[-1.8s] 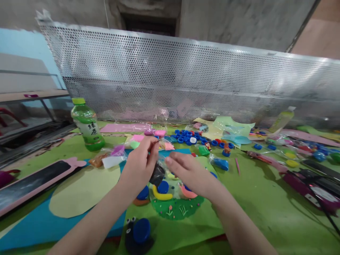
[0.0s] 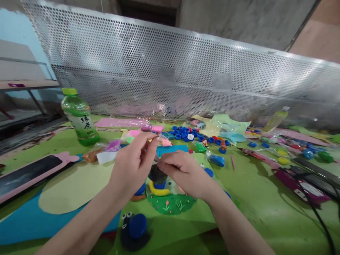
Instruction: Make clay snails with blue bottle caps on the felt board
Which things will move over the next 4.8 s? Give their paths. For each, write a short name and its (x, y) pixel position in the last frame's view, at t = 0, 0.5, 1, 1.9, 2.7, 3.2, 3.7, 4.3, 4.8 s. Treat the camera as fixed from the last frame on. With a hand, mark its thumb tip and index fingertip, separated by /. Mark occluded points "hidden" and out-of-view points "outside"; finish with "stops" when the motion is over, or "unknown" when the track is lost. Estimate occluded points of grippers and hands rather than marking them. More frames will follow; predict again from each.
small bag of black clay: (157, 174) (154, 178) (180, 148) (187, 141) stops
tiny piece of black clay: hidden hidden (144, 145) (153, 171) (151, 168) (153, 167) (154, 160) (153, 165) (152, 164)
left hand: (156, 141)/(157, 140) (154, 140)/(156, 138) (146, 144)/(143, 147) (148, 175)/(149, 175) (139, 170)/(150, 172) unknown
right hand: (158, 164)/(169, 176) (161, 167)/(168, 176) (185, 143)/(187, 148) (156, 172)/(153, 178) (155, 168)/(151, 172) (155, 168)/(153, 172) (160, 163)/(154, 165) (154, 166)/(151, 171) (154, 166)/(150, 170)

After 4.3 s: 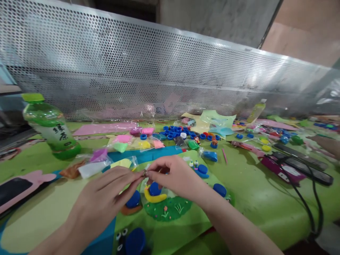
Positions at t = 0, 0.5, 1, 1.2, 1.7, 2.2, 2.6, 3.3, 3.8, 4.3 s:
tiny piece of black clay: (146, 174) (144, 172) (143, 172) (142, 172) (135, 164) (142, 171) (140, 176) (142, 175) (141, 174) (135, 170)
left hand: (135, 180)/(142, 175) (137, 178)/(142, 181) (136, 176)/(140, 180) (135, 178)/(139, 180) (129, 165)/(130, 166) (133, 173)/(135, 171) (128, 177)/(132, 179) (135, 180)/(139, 182) (131, 178)/(136, 176) (130, 171)/(132, 174)
right hand: (147, 174)/(144, 180) (146, 174)/(143, 179) (143, 175)/(140, 178) (144, 175)/(141, 180) (150, 168)/(148, 173) (148, 173)/(145, 176) (144, 177)/(143, 181) (145, 177)/(143, 181) (147, 177)/(144, 181) (146, 172)/(144, 181)

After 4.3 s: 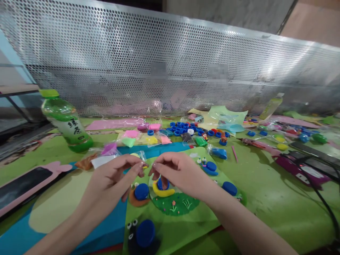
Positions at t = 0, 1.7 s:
left hand: (140, 165)/(141, 168) (132, 155)/(132, 165)

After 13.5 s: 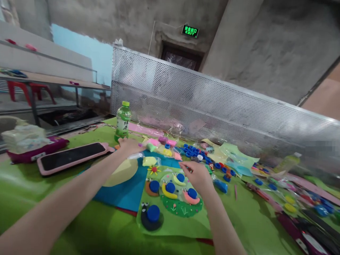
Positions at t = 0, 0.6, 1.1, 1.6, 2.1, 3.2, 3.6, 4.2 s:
small bag of purple clay: (151, 151) (169, 158) (173, 172) (165, 175) (171, 171) (168, 172) (177, 174) (167, 173)
left hand: (142, 144)/(139, 141) (166, 164)/(174, 148) (180, 182)/(180, 161) (179, 177)/(167, 171) (176, 167)/(168, 177) (175, 163)/(167, 173) (174, 160)/(165, 169) (174, 161)/(166, 171)
right hand: (184, 165)/(180, 166) (181, 164)/(179, 164) (182, 170)/(184, 177) (172, 173)/(179, 184) (177, 168)/(178, 177) (176, 168)/(175, 169) (184, 163)/(182, 164) (176, 168)/(174, 166)

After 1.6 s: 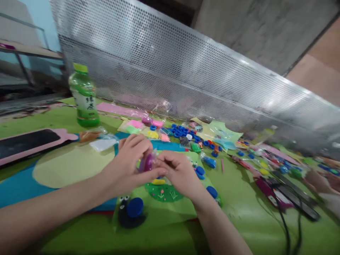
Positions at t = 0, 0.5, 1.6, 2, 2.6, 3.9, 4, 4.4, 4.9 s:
small bag of purple clay: (148, 163) (154, 158) (151, 159) (162, 160) (151, 160) (149, 166) (162, 161) (153, 161) (151, 164)
left hand: (163, 167)/(147, 160) (158, 155)/(148, 167) (157, 149)/(148, 163) (156, 145)/(144, 157) (156, 147)/(147, 160) stops
right hand: (153, 163)/(163, 176) (159, 156)/(162, 167) (159, 155)/(158, 156) (169, 148)/(167, 149) (159, 155)/(157, 153) (162, 155)/(158, 161) (174, 147)/(169, 148) (168, 146)/(161, 147) (160, 156)/(157, 156)

